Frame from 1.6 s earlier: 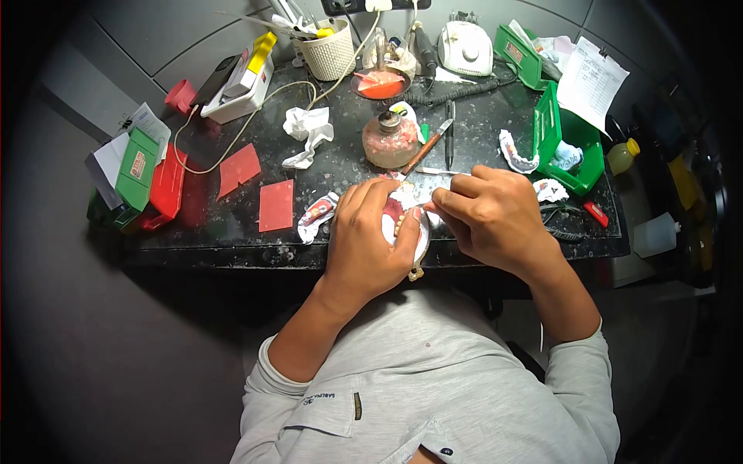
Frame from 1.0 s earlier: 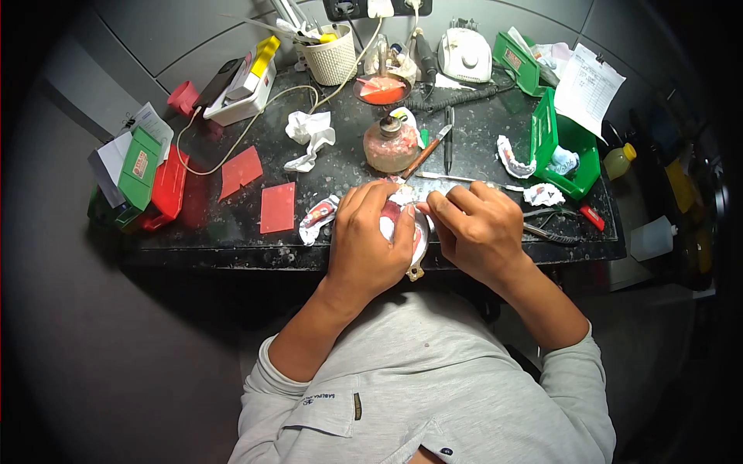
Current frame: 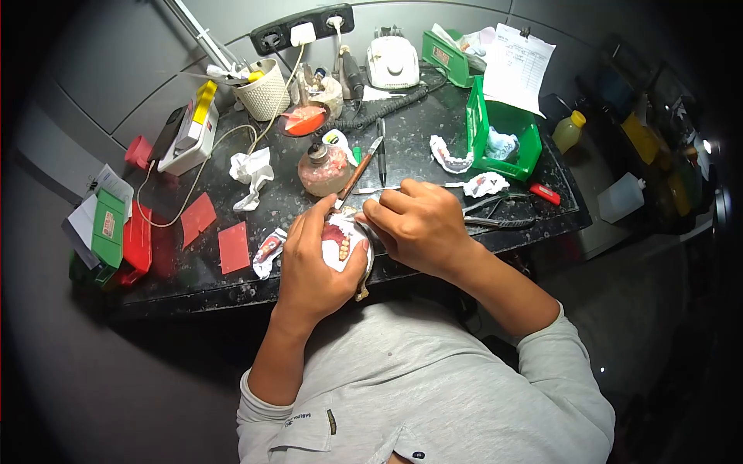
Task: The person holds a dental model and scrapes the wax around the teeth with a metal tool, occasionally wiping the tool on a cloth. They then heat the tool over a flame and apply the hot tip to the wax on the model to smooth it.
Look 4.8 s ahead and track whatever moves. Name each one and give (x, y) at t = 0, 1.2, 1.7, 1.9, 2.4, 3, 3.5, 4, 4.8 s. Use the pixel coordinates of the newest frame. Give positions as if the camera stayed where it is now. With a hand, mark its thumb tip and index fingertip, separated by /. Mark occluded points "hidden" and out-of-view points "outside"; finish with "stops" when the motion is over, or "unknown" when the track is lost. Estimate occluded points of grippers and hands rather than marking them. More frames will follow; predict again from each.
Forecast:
round dental flask with wax dentures in plaster: (345, 246) hidden (344, 242) (339, 244) (346, 247) (329, 253) (311, 262) (323, 261) (325, 261)
metal wax knife: (356, 216) (353, 213) (376, 194) (377, 195) (382, 202) (385, 213) (348, 257) (341, 283) (335, 284)
right hand: (364, 219)/(380, 215) (361, 211)/(373, 207) (386, 193)/(404, 194) (389, 197)/(403, 195) (389, 201)/(403, 200) (392, 211)/(402, 209) (362, 253)/(371, 243) (360, 279)/(355, 263) (362, 279)/(352, 267)

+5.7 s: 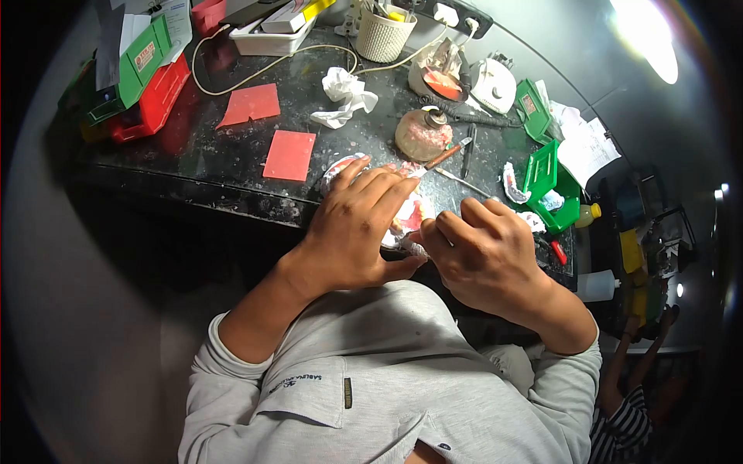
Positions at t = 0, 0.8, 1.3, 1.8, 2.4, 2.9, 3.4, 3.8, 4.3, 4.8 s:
metal wax knife: (409, 237) (415, 233) (409, 230) (410, 227) (411, 228) (409, 234) (412, 232) (435, 228) (428, 228) (423, 231)
left hand: (422, 259)/(415, 177) (419, 254)/(415, 175) (421, 255)/(413, 174) (411, 251)/(414, 174) (415, 254)/(414, 175) (421, 255)/(412, 174) (435, 261)/(403, 172) (420, 251)/(403, 175) (408, 248)/(399, 176) (409, 246)/(399, 178)
right hand: (435, 253)/(441, 238) (441, 248)/(446, 234) (435, 243)/(441, 228) (437, 236)/(444, 223) (443, 238)/(449, 230) (439, 246)/(451, 235) (439, 248)/(455, 243) (448, 228)/(473, 237) (442, 227)/(463, 238) (435, 232)/(456, 243)

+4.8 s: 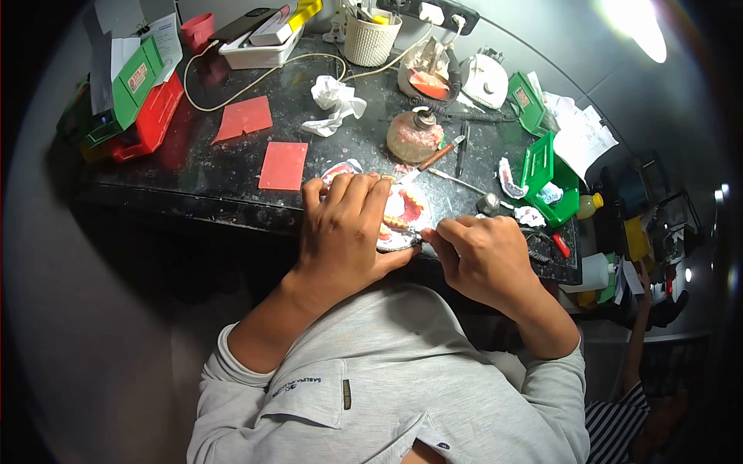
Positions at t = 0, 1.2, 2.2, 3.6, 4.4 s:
round dental flask with wax dentures in plaster: (398, 213) (399, 212) (399, 213) (394, 214) (382, 200)
metal wax knife: (417, 233) (415, 235) (426, 227) (459, 222) (460, 220)
left hand: (405, 248)/(389, 182) (405, 248)/(389, 181) (409, 246)/(392, 181) (398, 256)/(382, 168) (372, 209)/(377, 163)
right hand: (428, 233)/(451, 243) (426, 236)/(457, 248) (437, 228)/(466, 243) (468, 223)/(493, 237) (470, 221)/(484, 225)

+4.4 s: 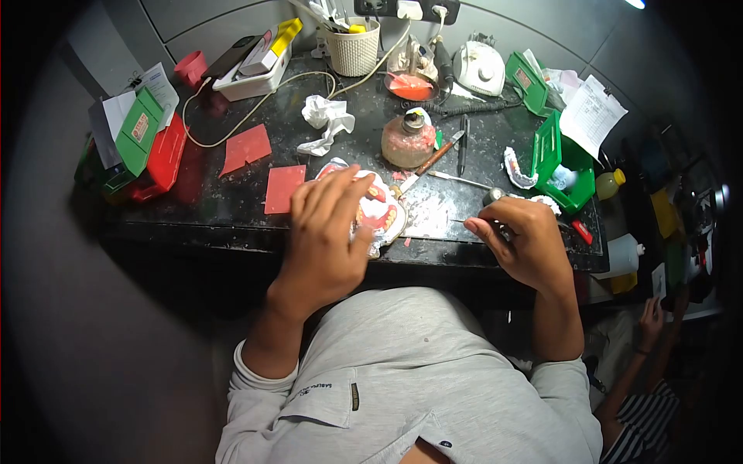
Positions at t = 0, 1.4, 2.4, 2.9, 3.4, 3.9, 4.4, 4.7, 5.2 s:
round dental flask with wax dentures in plaster: (374, 213) (354, 214) stops
metal wax knife: (460, 222) (436, 238) (378, 231) (377, 234) (390, 220) (376, 235) stops
left hand: (366, 223)/(364, 177) (334, 247)/(313, 192) (378, 250)/(345, 183) (379, 249)/(343, 182) (376, 253)/(342, 184) (358, 262)/(355, 182) stops
right hand: (469, 222)/(486, 224) (456, 234)/(469, 228) (397, 235)/(410, 234) (391, 228)/(410, 227) (404, 211)/(426, 205) (396, 222)/(407, 212) (391, 223)/(398, 217) (395, 228)/(397, 214) (396, 230)/(397, 216)

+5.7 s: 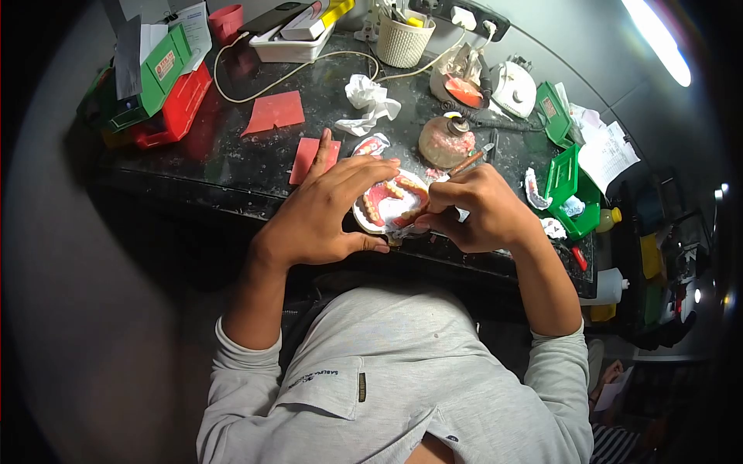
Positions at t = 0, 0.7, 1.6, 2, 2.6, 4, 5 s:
round dental flask with wax dentures in plaster: (391, 203) (393, 202) (395, 203) (393, 202) (397, 200) hidden (427, 220)
metal wax knife: (407, 230) (413, 227) (416, 230) (418, 229) (419, 227) (463, 240) (454, 246)
right hand: (423, 224)/(442, 214) (431, 219)/(445, 211) (441, 227)/(445, 216) (441, 219)/(450, 215) (449, 218)/(464, 211) (472, 247)/(496, 259) (462, 248)/(488, 247)

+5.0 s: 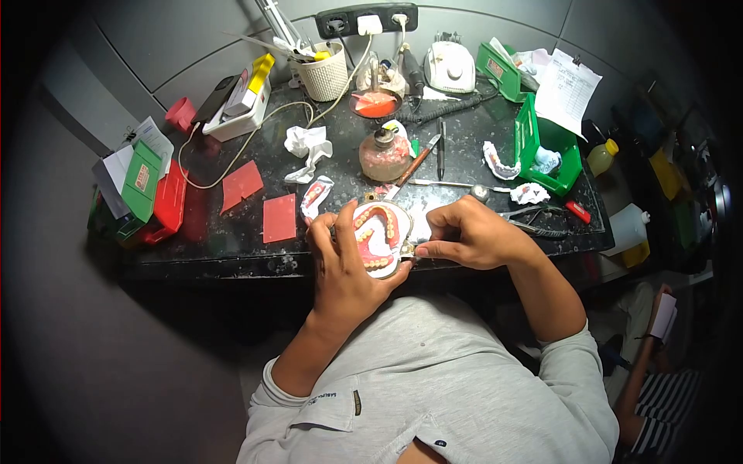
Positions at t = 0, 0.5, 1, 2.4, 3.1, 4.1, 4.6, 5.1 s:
round dental flask with wax dentures in plaster: (378, 238) (381, 238) (403, 236) (411, 237) (411, 237) (411, 238) (411, 238) (570, 279)
metal wax knife: (412, 253) (443, 227) (546, 158) (458, 216) (465, 211) stops
left hand: (398, 261)/(351, 200) (405, 271)/(366, 192) (428, 273)/(382, 201) (442, 269)/(382, 197) (440, 271)/(384, 197) (440, 270)/(383, 197) (434, 265)/(390, 190) (552, 306)/(584, 217)
right hand: (418, 252)/(450, 242) (434, 226)/(457, 226) (517, 179)/(502, 168) (439, 216)/(438, 215) (438, 210)/(439, 210) (439, 209)/(443, 208) (477, 203)/(496, 203) (598, 255)/(562, 250)

